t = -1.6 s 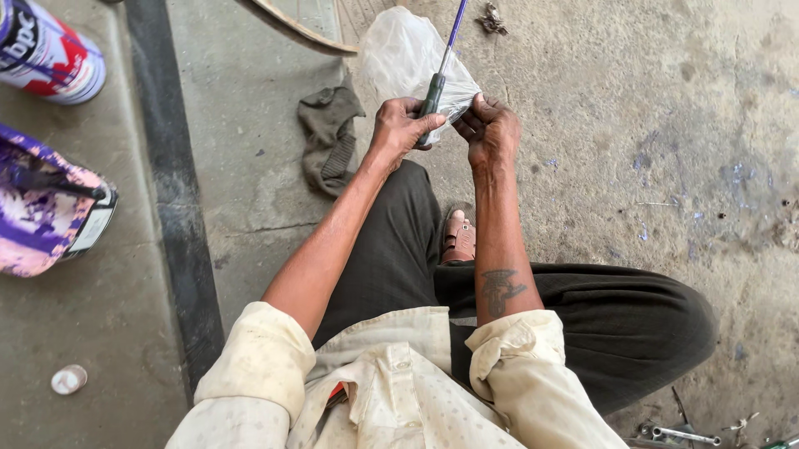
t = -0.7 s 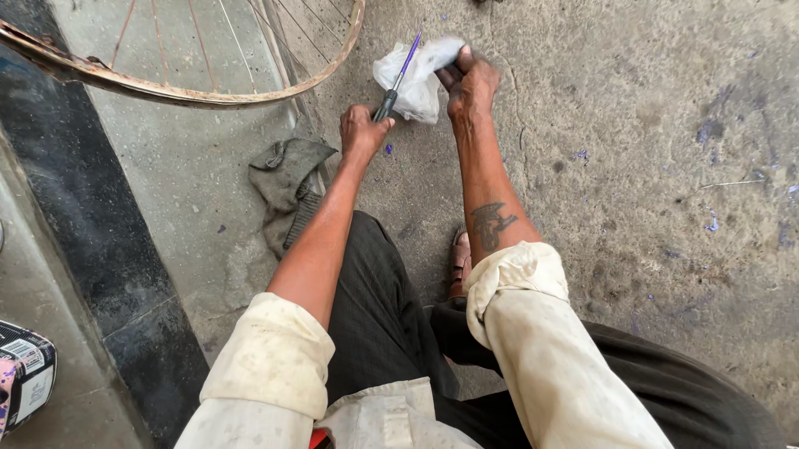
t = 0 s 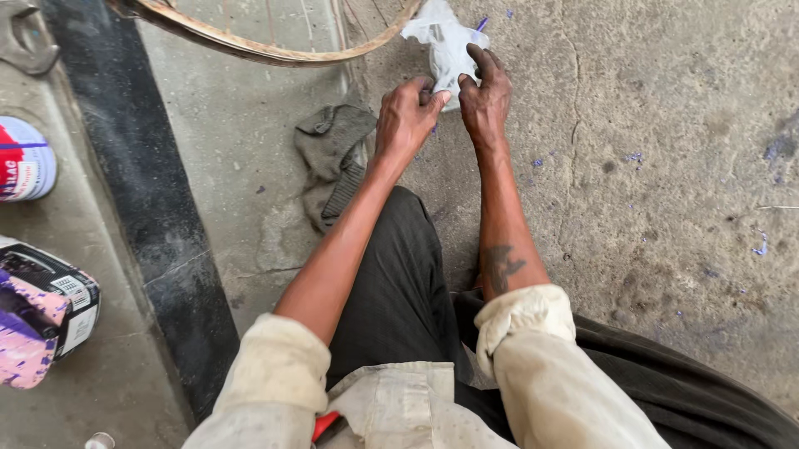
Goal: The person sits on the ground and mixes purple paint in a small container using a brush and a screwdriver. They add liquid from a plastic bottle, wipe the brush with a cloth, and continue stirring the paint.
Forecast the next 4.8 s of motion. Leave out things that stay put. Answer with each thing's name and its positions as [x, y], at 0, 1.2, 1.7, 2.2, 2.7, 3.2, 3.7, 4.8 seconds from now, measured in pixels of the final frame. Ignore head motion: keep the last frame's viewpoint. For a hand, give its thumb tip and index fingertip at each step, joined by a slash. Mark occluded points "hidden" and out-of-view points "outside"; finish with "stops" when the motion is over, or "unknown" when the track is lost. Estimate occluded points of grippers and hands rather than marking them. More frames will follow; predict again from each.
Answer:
white plastic bag: [447, 44] [462, 54] stops
grey-green rag glove: [333, 160] [435, 98] [480, 135] [461, 120] [624, 161] [740, 325] [769, 293] [708, 312]
left hand: [437, 98]/[421, 87] [364, 164]/[366, 126] [461, 84]/[457, 31] [461, 81]/[478, 31] [502, 103]/[528, 64] [495, 104]/[518, 71] [526, 119]/[545, 83] [492, 106]/[522, 71]
right hand: [453, 84]/[454, 52] [409, 96]/[402, 84] [448, 156]/[444, 139] [453, 166]/[448, 152] [584, 182]/[578, 167] [711, 330]/[714, 318] [752, 286]/[747, 277] [664, 309]/[667, 296]

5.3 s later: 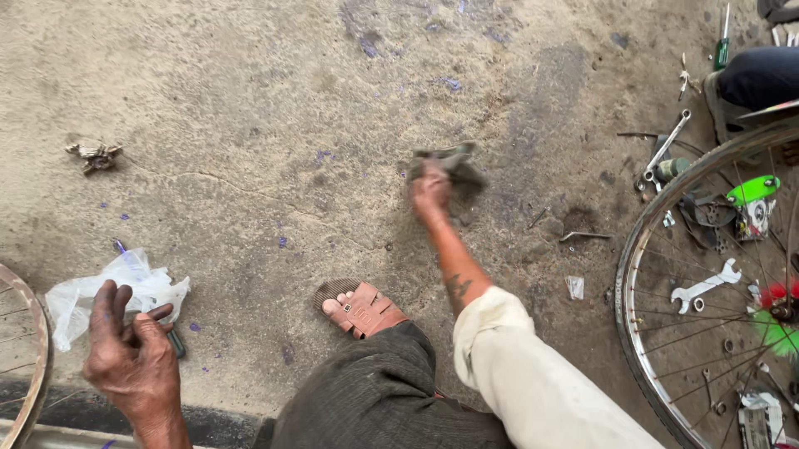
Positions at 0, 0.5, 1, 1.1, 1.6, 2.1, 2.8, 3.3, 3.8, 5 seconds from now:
grey-green rag glove: [452, 172] [439, 150] [234, 285] [208, 317] [233, 320] [220, 321] stops
purple paint container: hidden hidden outside outside outside outside outside outside [246, 207] [285, 203]
black-handled paintbrush: hidden hidden outside outside outside outside outside outside [255, 209] [286, 207]
left hand: [140, 311]/[109, 283] [115, 335]/[77, 306] outside outside outside outside outside outside [235, 243]/[238, 259] [275, 242]/[271, 253]
right hand: [422, 163]/[417, 170] [438, 181]/[425, 169] [255, 294]/[231, 295] [248, 318]/[218, 332] [256, 296]/[253, 320] outside outside outside [283, 241]/[244, 187] [308, 216]/[294, 215]

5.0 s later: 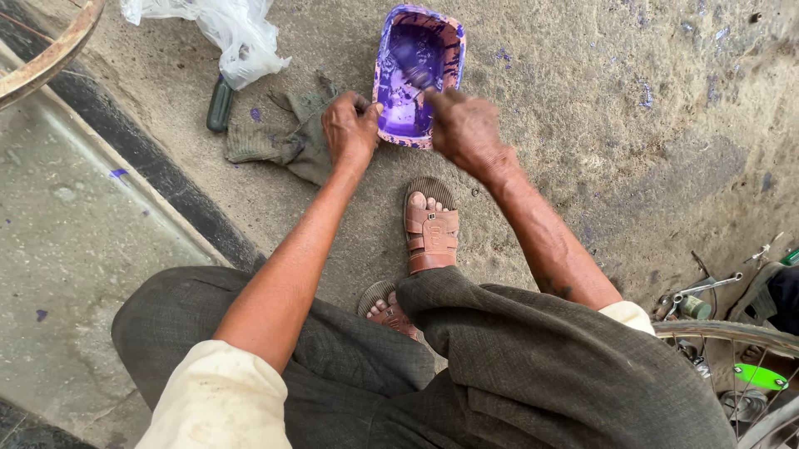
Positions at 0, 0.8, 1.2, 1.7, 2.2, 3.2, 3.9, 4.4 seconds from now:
purple paint container: [418, 77] [416, 75] [413, 77] [413, 78] [415, 80] [414, 82] [413, 84] [407, 92]
black-handled paintbrush: [424, 85] [446, 72] [424, 92] [428, 79] [428, 84] [420, 93] [400, 113] [398, 117]
left hand: [379, 107]/[367, 115] [375, 106]/[364, 117] [374, 102]/[361, 113] [372, 103]/[359, 115] [374, 105]/[359, 116] [373, 103]/[357, 106] [363, 97]/[351, 99] [361, 99]/[345, 101]
right hand: [439, 112]/[424, 99] [473, 93]/[465, 76] [466, 100]/[452, 89] [440, 120]/[430, 98] [441, 129]/[426, 99] [439, 132]/[431, 115] [434, 125]/[430, 119] [439, 132]/[424, 115]

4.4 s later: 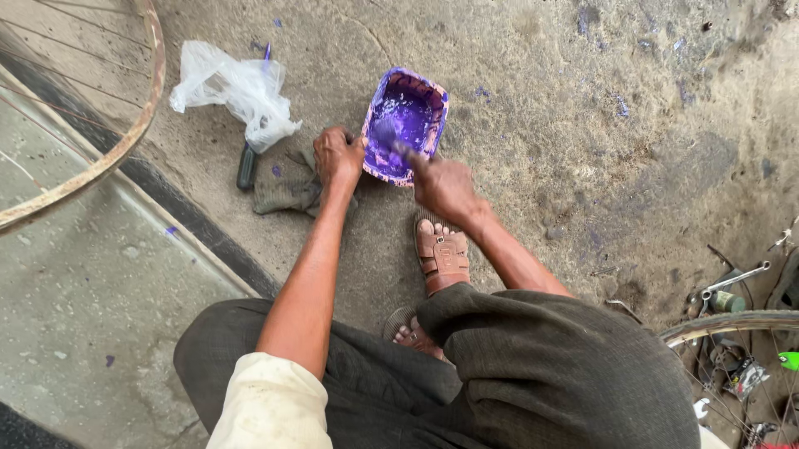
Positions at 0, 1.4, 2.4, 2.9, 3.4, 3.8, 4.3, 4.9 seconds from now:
purple paint container: [404, 126] [411, 115] [416, 111] stops
black-handled paintbrush: [399, 148] [417, 104] [444, 116] [446, 121] [433, 116] [432, 114] [431, 118] [445, 110]
left hand: [365, 137]/[352, 141] [376, 136]/[366, 140] [382, 127]/[377, 126] [390, 127]/[381, 127] [396, 129]/[386, 128] [394, 130]/[382, 127] [390, 126]/[379, 122] [384, 127]/[375, 128]
right hand: [437, 156]/[422, 144] [438, 123]/[433, 122] [468, 131]/[460, 121] [461, 135]/[454, 131] [449, 140]/[441, 131] [443, 156]/[435, 138] [445, 138]/[436, 122] [461, 127]/[454, 115]

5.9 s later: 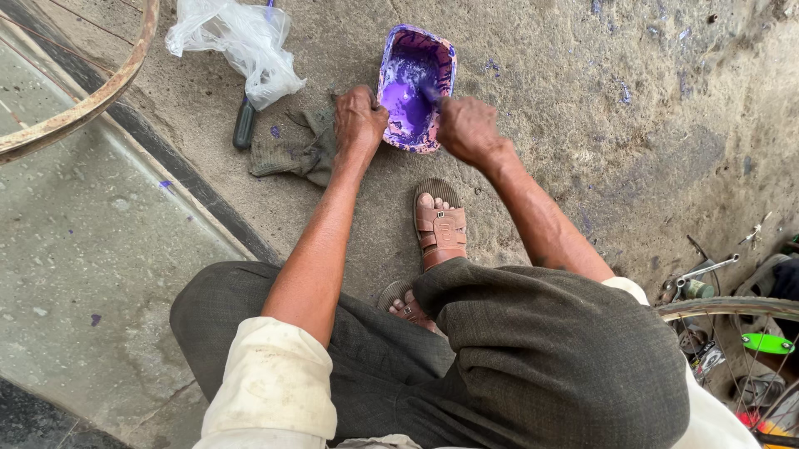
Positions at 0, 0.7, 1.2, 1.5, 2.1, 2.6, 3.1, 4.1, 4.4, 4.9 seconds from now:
grey-green rag glove: [297, 147] [297, 147] [297, 147] [297, 147] [297, 147] [297, 147] [297, 147] [325, 162] stops
purple paint container: [416, 89] [414, 85] [413, 85] [413, 86] [412, 87] [409, 86] [408, 73] [412, 83] stops
black-handled paintbrush: [434, 97] [436, 90] [411, 93] [422, 85] [452, 84] [426, 107] [437, 89] [448, 92] [452, 102] [455, 100]
left hand: [379, 110]/[373, 109] [379, 107]/[367, 106] [379, 109]/[369, 103] [379, 108]/[368, 107] [375, 105]/[367, 104] [375, 101]/[365, 98] [373, 94]/[362, 92] [325, 137]/[313, 132] [324, 117]/[303, 114] [380, 81]/[377, 85]
right hand: [446, 107]/[429, 87] [454, 102]/[446, 108] [422, 117]/[421, 106] [443, 127]/[432, 111] [460, 124]/[459, 109] [449, 129]/[443, 118] [450, 131]/[448, 113] [469, 124]/[464, 111] [479, 123]/[467, 117] [484, 132]/[478, 119]

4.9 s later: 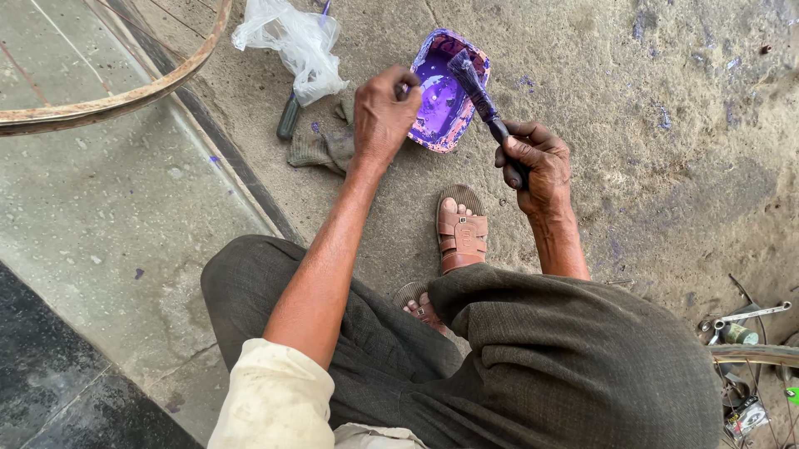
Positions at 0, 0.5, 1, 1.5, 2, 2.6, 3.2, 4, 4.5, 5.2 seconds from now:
black-handled paintbrush: [483, 106] [484, 112] [486, 115] [486, 121] [474, 115] [455, 92] [459, 97] [454, 92] [435, 107] [451, 99]
left hand: [415, 86]/[412, 89] [457, 77]/[449, 66] [419, 48]/[418, 54] [394, 61]/[394, 59] [358, 62]/[364, 58] [378, 43]/[380, 38] [376, 41]/[375, 39] [369, 41]/[365, 41] [380, 61]/[370, 66] [379, 58]/[369, 61]
right hand: [509, 138]/[504, 126] [505, 141]/[501, 128] [505, 145]/[504, 130] [502, 150]/[502, 135] [487, 142]/[488, 130] [466, 114]/[460, 109] [477, 104]/[468, 97] [471, 104]/[462, 98] [463, 127]/[451, 114] [470, 126]/[444, 101]

